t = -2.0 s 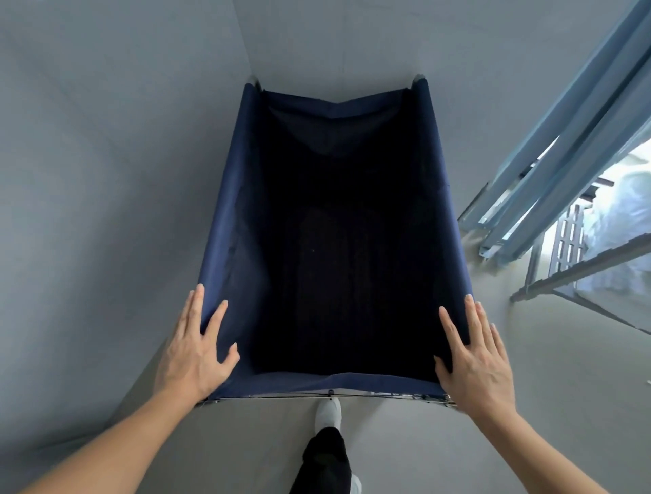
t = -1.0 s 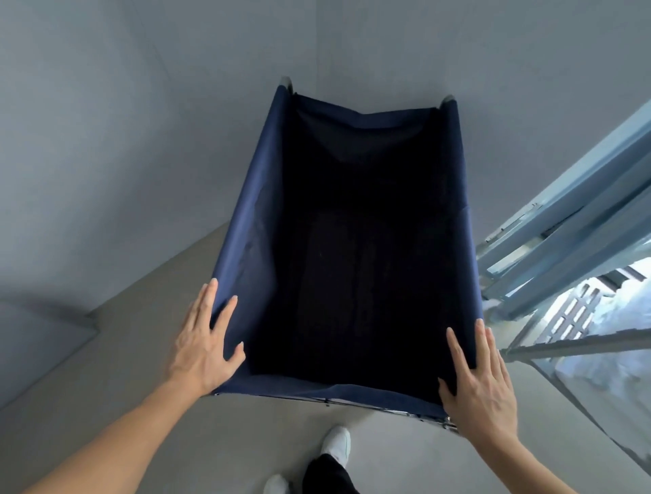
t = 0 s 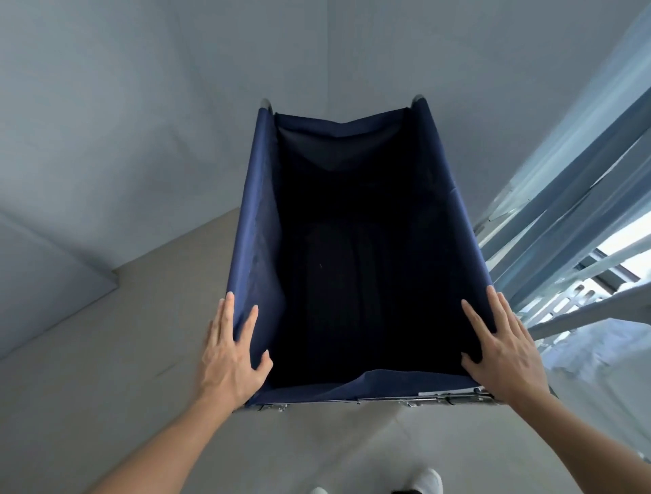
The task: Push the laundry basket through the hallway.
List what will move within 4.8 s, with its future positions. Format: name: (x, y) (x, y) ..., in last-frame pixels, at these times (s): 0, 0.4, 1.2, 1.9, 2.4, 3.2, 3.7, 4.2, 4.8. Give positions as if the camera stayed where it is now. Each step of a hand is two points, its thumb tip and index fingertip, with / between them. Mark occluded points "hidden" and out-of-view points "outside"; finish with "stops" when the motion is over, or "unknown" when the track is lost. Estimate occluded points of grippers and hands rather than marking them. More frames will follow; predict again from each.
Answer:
navy fabric laundry cart: (351, 257) (377, 291) (418, 327) (380, 254) (356, 197) (339, 143) (330, 127) (344, 118) (356, 112)
left hand: (266, 353)/(252, 320) (298, 416)/(271, 374) (358, 489)/(314, 445) (331, 374)/(299, 349) (313, 285)/(285, 269) (308, 211)/(283, 205) (310, 188)/(285, 185) (330, 179)/(303, 178) (358, 168)/(330, 170)
right hand: (466, 366)/(469, 307) (502, 396)/(499, 334) (569, 419)/(545, 362) (513, 327)/(493, 276) (475, 266)/(457, 223) (448, 196)/(428, 164) (438, 173)/(420, 144) (447, 159)/(428, 133) (462, 143)/(439, 121)

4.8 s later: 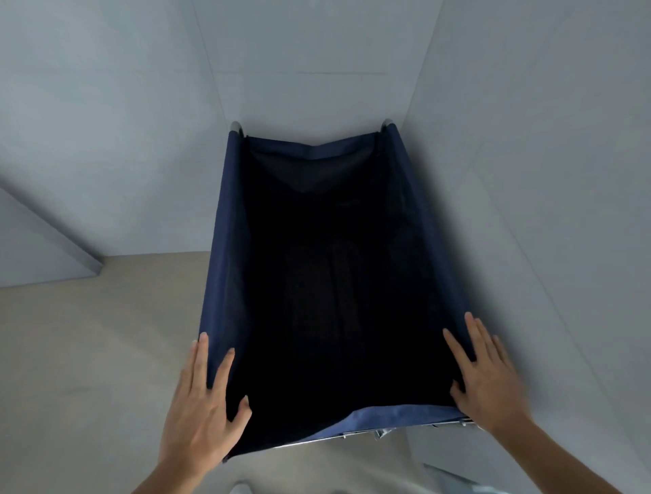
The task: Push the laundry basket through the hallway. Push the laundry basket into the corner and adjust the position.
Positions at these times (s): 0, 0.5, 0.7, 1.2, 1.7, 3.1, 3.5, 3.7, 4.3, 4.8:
navy fabric laundry cart: (325, 285) (332, 281) (331, 282) (314, 270) (307, 257) (330, 246) (330, 253) (331, 255) (330, 258) (350, 265)
left hand: (244, 402)/(226, 365) (259, 378)/(237, 364) (255, 393)/(235, 363) (214, 343)/(220, 310) (205, 311)/(252, 279) (242, 296)/(276, 282) (226, 306)/(274, 280) (229, 304)/(273, 278) (252, 286)/(280, 258) (282, 339)/(259, 313)
right hand: (467, 409)/(453, 348) (474, 398)/(459, 339) (477, 402)/(459, 342) (444, 410)/(451, 346) (417, 343)/(462, 311) (428, 340)/(473, 310) (423, 341)/(465, 307) (424, 341)/(466, 307) (433, 333)/(464, 289) (454, 335)/(466, 303)

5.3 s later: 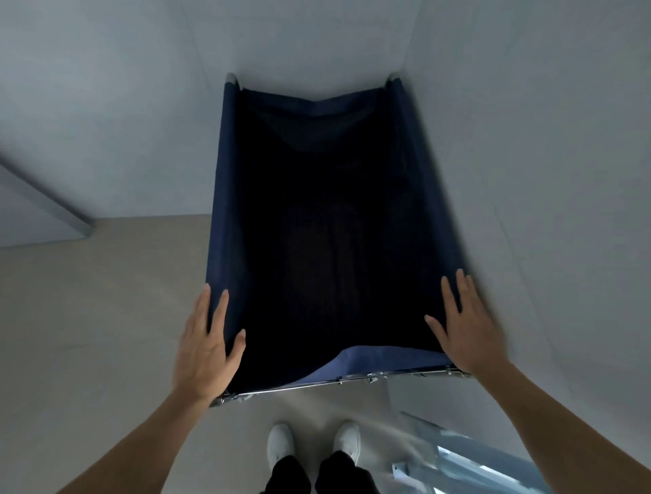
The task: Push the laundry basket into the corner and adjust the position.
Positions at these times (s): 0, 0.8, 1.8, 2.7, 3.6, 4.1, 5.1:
left hand: (243, 332)/(224, 299) (238, 317)/(211, 286) (245, 337)/(226, 302) (246, 337)/(227, 303) (246, 336)/(226, 304) (245, 340)/(225, 307) (241, 338)/(227, 306)

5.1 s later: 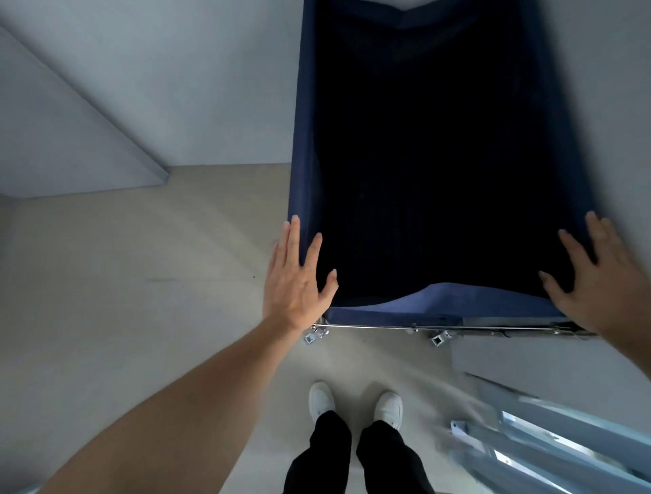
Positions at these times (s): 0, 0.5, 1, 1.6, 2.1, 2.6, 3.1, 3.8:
right hand: (549, 266)/(573, 228) (535, 269)/(561, 225) (544, 268)/(572, 225) (545, 271)/(570, 230) (544, 270)/(568, 226) (545, 271)/(568, 228) stops

